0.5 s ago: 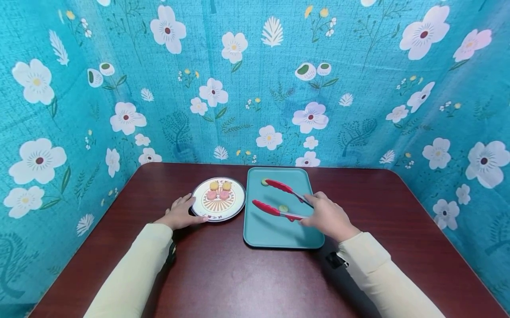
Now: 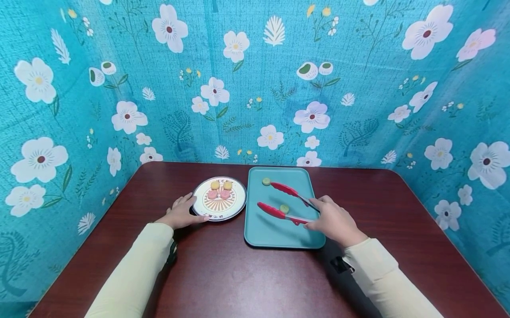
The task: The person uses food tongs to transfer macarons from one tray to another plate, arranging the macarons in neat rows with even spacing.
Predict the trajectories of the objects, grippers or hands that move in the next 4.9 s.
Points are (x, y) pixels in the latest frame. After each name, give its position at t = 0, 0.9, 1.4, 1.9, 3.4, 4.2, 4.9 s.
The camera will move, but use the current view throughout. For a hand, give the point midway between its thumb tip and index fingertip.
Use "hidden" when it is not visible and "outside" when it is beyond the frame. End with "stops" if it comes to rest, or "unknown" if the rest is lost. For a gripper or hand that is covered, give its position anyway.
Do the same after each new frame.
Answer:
red-tipped metal tongs: (292, 206) (302, 213) (306, 214) (308, 216) (312, 220) stops
right hand: (313, 213) (321, 220) (324, 223) (327, 225) (332, 230) stops

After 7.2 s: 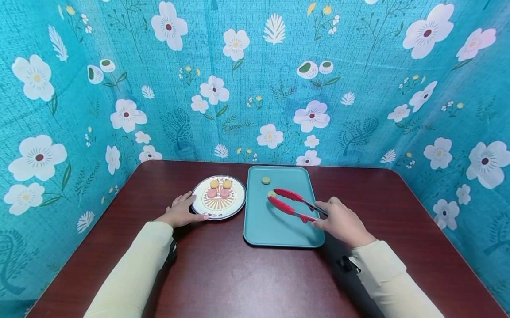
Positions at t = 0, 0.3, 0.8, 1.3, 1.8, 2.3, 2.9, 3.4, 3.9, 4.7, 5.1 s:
red-tipped metal tongs: (299, 207) (295, 204) (286, 201) (280, 197) (273, 196) (267, 195) (263, 195) (259, 196) (256, 197) (248, 200) (245, 201)
green macaron: (272, 194) (268, 192) (260, 189) (252, 186) (245, 187) (240, 186) (237, 186) (233, 187) (229, 188) (223, 192) (220, 195)
right hand: (319, 215) (316, 211) (306, 208) (300, 205) (292, 203) (286, 203) (281, 203) (277, 203) (273, 204) (265, 207) (262, 208)

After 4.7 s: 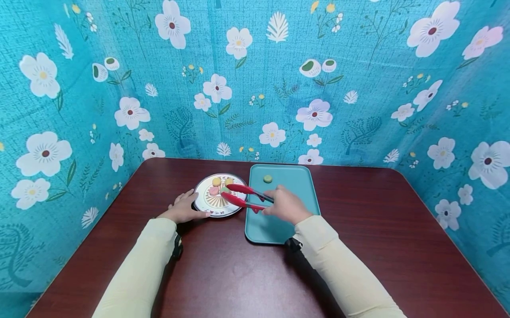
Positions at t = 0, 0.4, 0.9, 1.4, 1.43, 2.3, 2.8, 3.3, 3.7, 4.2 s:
red-tipped metal tongs: (250, 198) (247, 199) (244, 201) (240, 202) (240, 202) (235, 205) stops
green macaron: (225, 190) (222, 192) (219, 194) (217, 196) (216, 196) (212, 199) stops
right hand: (267, 205) (264, 206) (259, 207) (256, 209) (255, 209) (252, 211) stops

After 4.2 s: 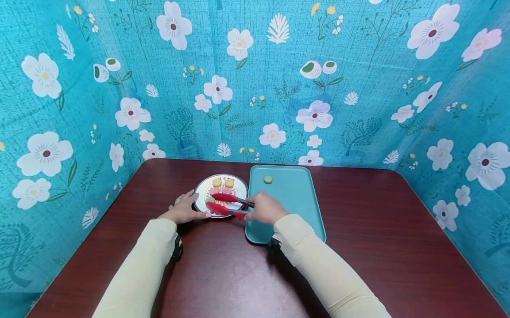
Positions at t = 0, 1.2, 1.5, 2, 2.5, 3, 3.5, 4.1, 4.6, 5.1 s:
red-tipped metal tongs: (233, 206) (238, 206) (241, 205) (246, 202) (254, 200) (261, 198) (271, 195) (280, 193) (286, 192) (289, 190)
right hand: (249, 211) (254, 210) (258, 210) (265, 206) (273, 205) (279, 203) (289, 201) (298, 199) (303, 198) (306, 196)

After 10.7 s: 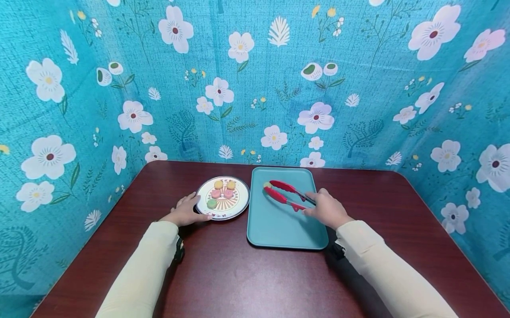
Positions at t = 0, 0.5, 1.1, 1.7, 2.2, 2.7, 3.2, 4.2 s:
red-tipped metal tongs: (292, 196) (290, 197) (288, 199) (281, 200) (277, 201) (273, 204) (269, 204) (262, 207)
green macaron: (267, 185) (263, 186) (261, 187) (254, 189) (250, 190) (245, 194) (242, 195) (234, 199)
right hand: (309, 204) (308, 205) (305, 206) (299, 207) (295, 208) (291, 210) (288, 212) (279, 214)

